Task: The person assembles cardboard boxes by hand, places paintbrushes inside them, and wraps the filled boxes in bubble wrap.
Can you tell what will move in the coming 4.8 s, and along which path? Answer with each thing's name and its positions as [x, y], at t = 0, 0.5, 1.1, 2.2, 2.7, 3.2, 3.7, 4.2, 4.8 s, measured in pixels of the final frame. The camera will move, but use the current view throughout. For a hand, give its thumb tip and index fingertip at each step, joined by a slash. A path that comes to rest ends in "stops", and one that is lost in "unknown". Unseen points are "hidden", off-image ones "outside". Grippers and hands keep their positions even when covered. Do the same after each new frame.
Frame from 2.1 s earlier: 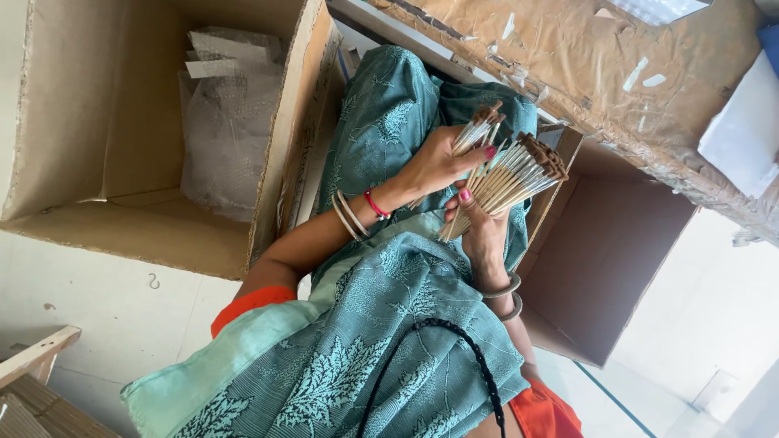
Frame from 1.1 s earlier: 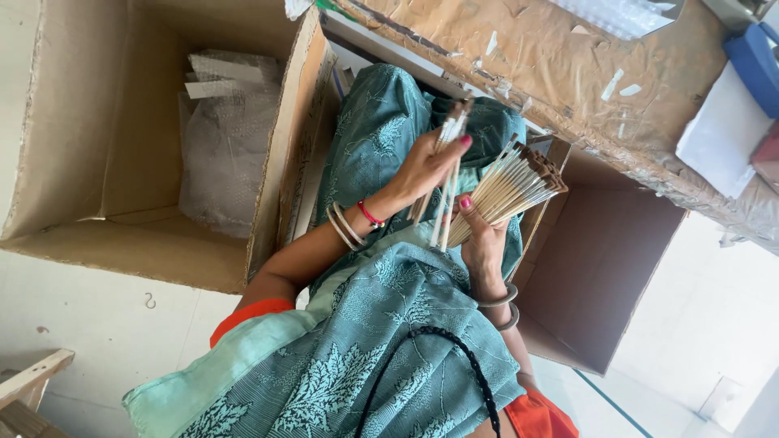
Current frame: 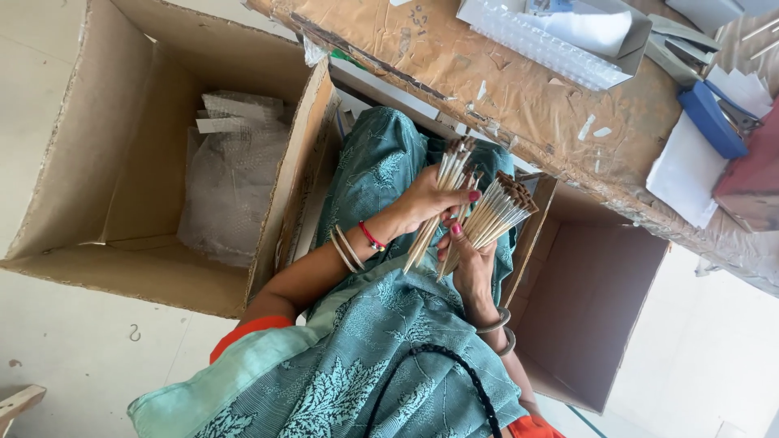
bunch of wooden paintbrushes: [441, 195] [439, 186] [443, 190] [449, 194] [445, 196] [450, 191] [418, 183] [437, 189] [445, 198]
left hand: [472, 191]/[463, 188] [472, 191]/[468, 178] [470, 191]/[468, 182] [475, 192]/[473, 177] [475, 193]/[473, 178] [479, 196]/[475, 175] [447, 198]/[441, 191] [464, 195]/[462, 182] [474, 206]/[473, 197]
right hand: [456, 225]/[453, 216] [453, 225]/[448, 213] [456, 227]/[449, 224] [463, 224]/[451, 225] [465, 227]/[447, 229] [459, 226]/[448, 221] [460, 233]/[448, 229] [460, 235]/[443, 236] [464, 234]/[445, 239]

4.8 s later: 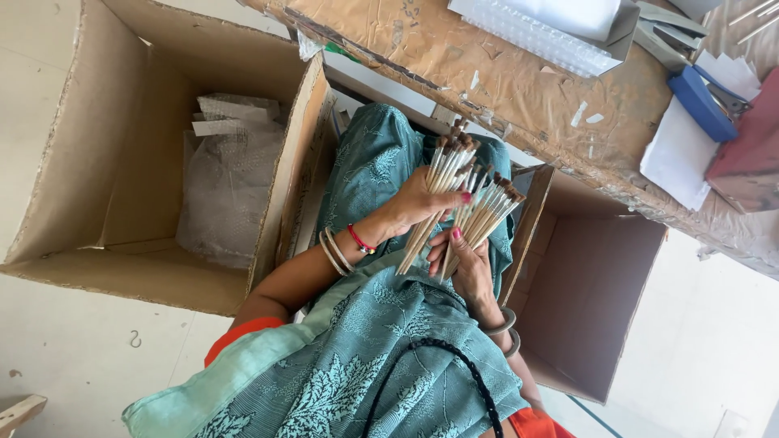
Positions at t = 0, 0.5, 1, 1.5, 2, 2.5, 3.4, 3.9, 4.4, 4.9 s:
bunch of wooden paintbrushes: [438, 195] [433, 191] [414, 185] [315, 82] outside outside [541, 10] stops
fanned bunch of wooden paintbrushes: [482, 219] [484, 222] [491, 199] outside hidden hidden hidden hidden hidden hidden
bunch of wooden paintbrushes: hidden hidden hidden hidden hidden hidden outside outside outside [455, 47]
left hand: [467, 201]/[466, 193] [462, 198]/[457, 194] [441, 185]/[439, 167] [344, 62]/[331, 56] [544, 25]/outside outside outside outside outside [490, 98]/[490, 85]
right hand: [459, 230]/[440, 236] [464, 234]/[439, 249] [461, 204]/[445, 205] outside outside outside [697, 141]/[732, 115] [523, 128]/[522, 116] [536, 126]/[537, 116] [535, 178]/[548, 142]

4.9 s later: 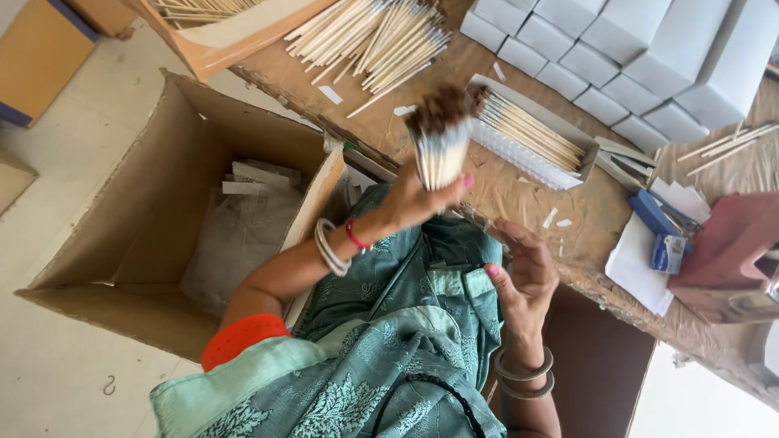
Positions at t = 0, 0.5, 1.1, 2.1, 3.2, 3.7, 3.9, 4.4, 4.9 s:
bunch of wooden paintbrushes: [441, 152] [469, 309] [471, 308] [477, 304] [477, 297] [487, 298] [483, 297] [487, 297] [490, 301]
bundle of wooden paintbrushes: hidden hidden hidden [430, 272] [457, 264] [460, 264] [434, 265] [454, 264] [454, 262]
left hand: [465, 192]/[468, 183] [482, 266]/[495, 253] [463, 251]/[482, 256] [453, 254]/[454, 258] [476, 273]/[478, 264] [472, 269]/[474, 261] [460, 252]/[462, 258] [478, 274]/[475, 273] [474, 270]/[471, 272]
right hand: [487, 257]/[501, 231] [450, 308]/[453, 297] [438, 321]/[440, 307] [454, 307]/[453, 295] [454, 303]/[451, 300] [460, 303]/[456, 294] stops

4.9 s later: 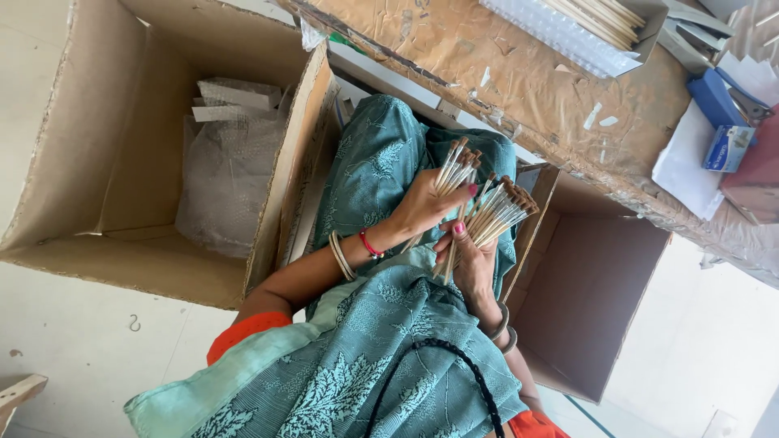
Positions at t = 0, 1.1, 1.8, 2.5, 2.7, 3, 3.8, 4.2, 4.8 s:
bunch of wooden paintbrushes: [489, 221] [490, 216] [485, 215] [489, 209] [491, 213] [489, 212] [487, 216] [483, 223] [485, 200]
bundle of wooden paintbrushes: [446, 183] [422, 188] [440, 187] [429, 181] [447, 189] [444, 188] [440, 190] [434, 187] [432, 162]
left hand: [469, 189]/[466, 192] [450, 170]/[448, 178] [473, 191]/[470, 182] [461, 168]/[456, 157] [478, 190]/[478, 179] [476, 190]/[476, 174] [469, 185]/[466, 175] [461, 191]/[456, 176] [464, 172]/[460, 167]

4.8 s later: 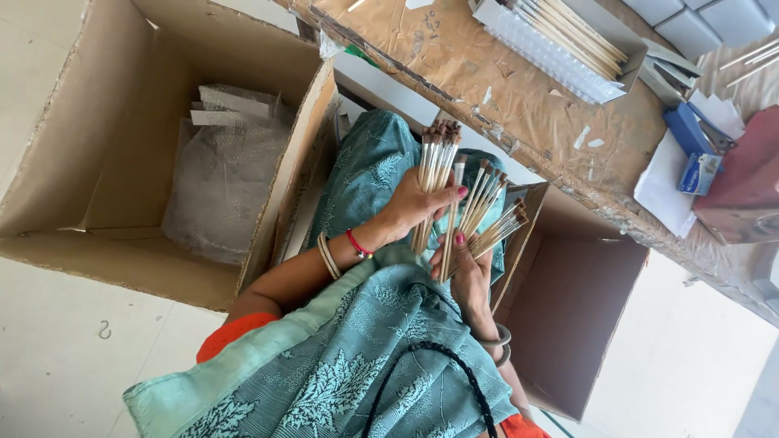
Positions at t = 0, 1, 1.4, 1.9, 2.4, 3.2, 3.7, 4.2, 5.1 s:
bunch of wooden paintbrushes: [480, 221] [485, 242] [478, 248] [470, 249] [461, 254] hidden hidden hidden hidden
bundle of wooden paintbrushes: [432, 183] [435, 201] [451, 210] [450, 208] [449, 206] [343, 164] [345, 157] [338, 151] [380, 77]
left hand: [461, 193]/[457, 188] [464, 206]/[470, 183] [474, 217]/[473, 209] [477, 220]/[478, 206] [475, 218]/[473, 209] [361, 150]/[353, 136] [356, 135]/[349, 126] [351, 125]/[341, 116] [406, 57]/[398, 49]
right hand: [460, 235]/[443, 236] [470, 235]/[441, 252] [468, 239]/[433, 256] [475, 242]/[434, 262] [470, 241]/[435, 261] outside outside outside [471, 202]/[470, 147]

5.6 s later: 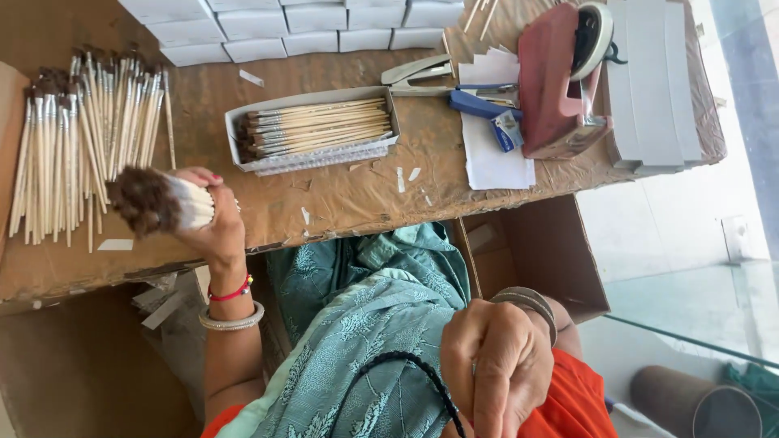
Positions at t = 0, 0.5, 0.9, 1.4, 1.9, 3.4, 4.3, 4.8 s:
bundle of wooden paintbrushes: [173, 202] [170, 199] [422, 215] [482, 159] [503, 180] [332, 111] [321, 134] [307, 141]
open white box with bubble wrap lining: [313, 130] [313, 130] [313, 130] [313, 130] [313, 130] [293, 127] [262, 184] [263, 150]
white paper sheet: [494, 152] [494, 152] [482, 140] [491, 103] [322, 92] hidden hidden hidden
left hand: [221, 186]/[202, 187] [221, 178]/[197, 183] [419, 190]/[410, 184] [474, 136]/[468, 147] [488, 161]/[489, 161] [331, 122]/[315, 80] [279, 187]/[246, 123] [236, 150]/[218, 98]
right hand: [512, 436]/[488, 433] [488, 153]/[492, 149] [493, 124]/[493, 119] [534, 74]/[524, 76] [385, 24]/[379, 37] [327, 156]/[343, 81] [408, 146]/[379, 84] [470, 383]/[457, 383]

